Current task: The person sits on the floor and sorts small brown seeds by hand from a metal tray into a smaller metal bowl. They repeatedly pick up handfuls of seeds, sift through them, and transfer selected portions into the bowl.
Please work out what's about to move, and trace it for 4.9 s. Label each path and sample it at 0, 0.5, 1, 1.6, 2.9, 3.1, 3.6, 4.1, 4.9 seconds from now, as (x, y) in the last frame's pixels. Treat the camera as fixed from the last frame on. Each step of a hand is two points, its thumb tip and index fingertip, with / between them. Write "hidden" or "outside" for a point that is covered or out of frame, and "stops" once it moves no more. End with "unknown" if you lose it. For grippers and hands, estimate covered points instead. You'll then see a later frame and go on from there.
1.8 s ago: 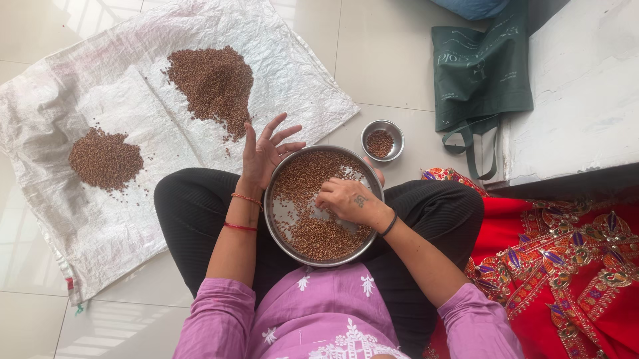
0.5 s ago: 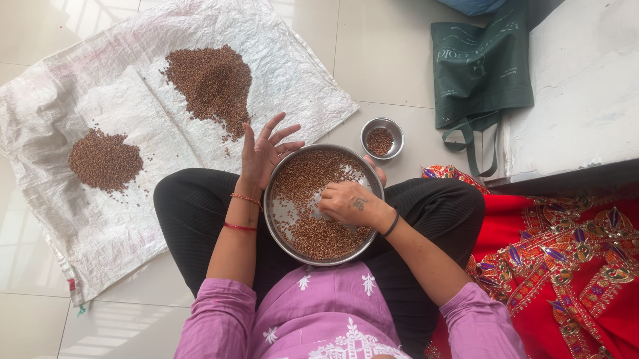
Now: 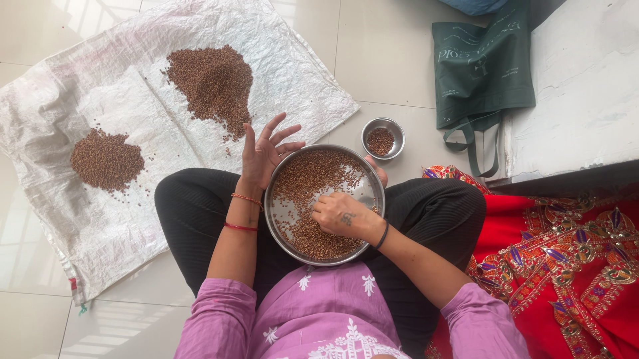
right hand: (319, 223)/(323, 218) (327, 203)/(326, 199) (321, 209)/(324, 206) (396, 124)/(393, 122) (319, 195)/(319, 192) (315, 196)/(315, 194) (319, 197)/(320, 194) (320, 197)/(323, 196) (316, 201)/(318, 201)

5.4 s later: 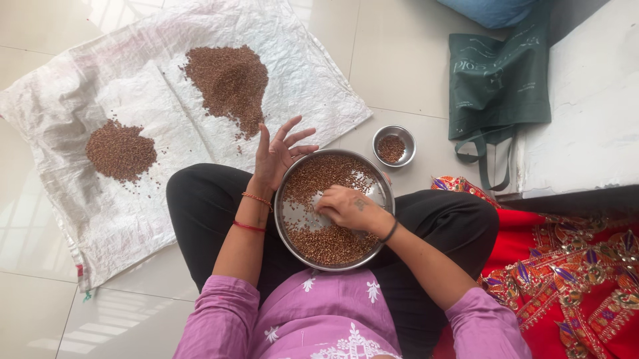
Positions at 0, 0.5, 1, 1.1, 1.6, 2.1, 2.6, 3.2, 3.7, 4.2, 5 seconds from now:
right hand: (322, 211)/(320, 211) (326, 185)/(322, 177) (320, 187)/(315, 183) (314, 198)/(310, 199) (333, 189)/(326, 178) (323, 223)/(312, 222) (311, 219)/(302, 217) (308, 195)/(306, 191) (303, 195)/(304, 194) (333, 160)/(334, 160) (409, 134)/(407, 133)

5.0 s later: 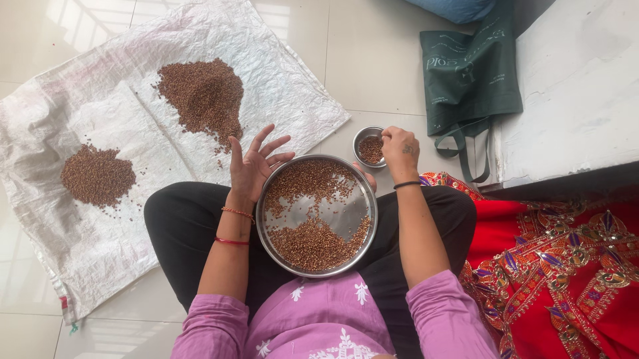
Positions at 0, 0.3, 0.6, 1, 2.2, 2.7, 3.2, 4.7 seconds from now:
right hand: (385, 135)/(383, 133) (349, 161)/(342, 156) (320, 198)/(306, 191) (342, 172)/(334, 165) (325, 192)/(319, 189) (324, 199)/(312, 191) (327, 201)/(321, 199) (329, 186)/(328, 183)

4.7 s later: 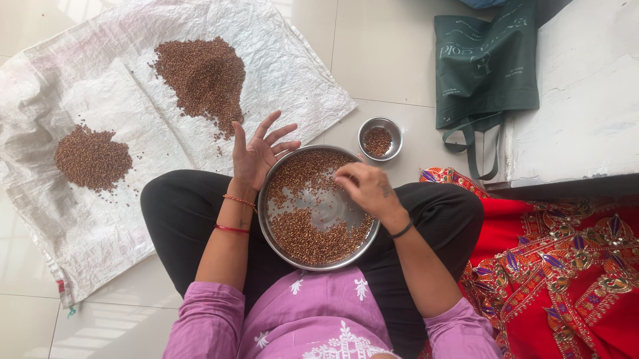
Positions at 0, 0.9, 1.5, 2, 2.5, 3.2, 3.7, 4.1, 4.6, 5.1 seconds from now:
right hand: (337, 179)/(336, 176) (336, 184)/(343, 183) (326, 201)/(330, 200) (315, 213)/(322, 208) (312, 221)/(314, 218) (309, 222)/(314, 220) (314, 218)/(317, 215) (312, 216)/(316, 214) (313, 214)/(312, 215) (390, 139)/(393, 138)

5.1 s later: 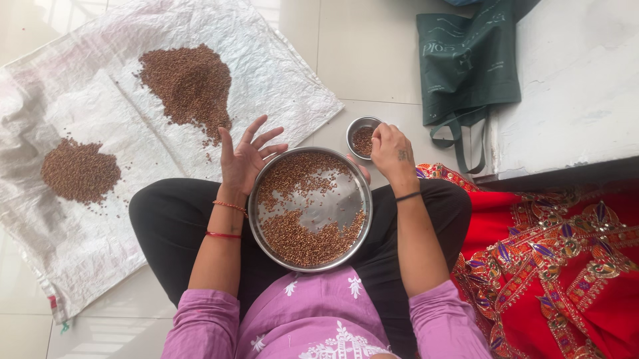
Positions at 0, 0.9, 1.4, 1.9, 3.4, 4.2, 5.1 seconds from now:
right hand: (374, 137)/(377, 135) (327, 178)/(315, 173) (334, 178)/(334, 175) (326, 180)/(327, 179) (320, 192)/(319, 189) (318, 193)/(319, 191) (309, 186)/(315, 184)

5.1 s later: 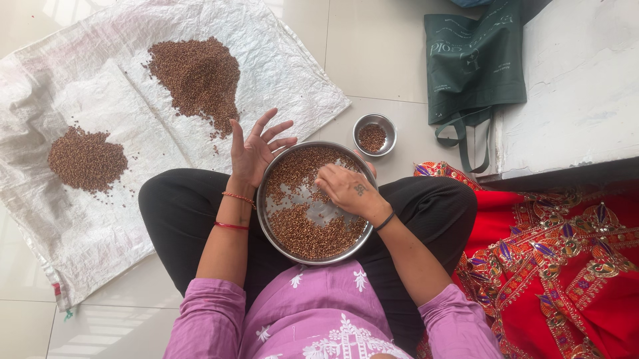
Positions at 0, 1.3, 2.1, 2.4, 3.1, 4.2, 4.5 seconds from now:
right hand: (316, 181)/(323, 179) (314, 195)/(317, 193) (313, 193)/(315, 193) (313, 194)/(314, 192) (310, 198)/(312, 195) (326, 177)/(321, 173) (381, 121)/(384, 121)

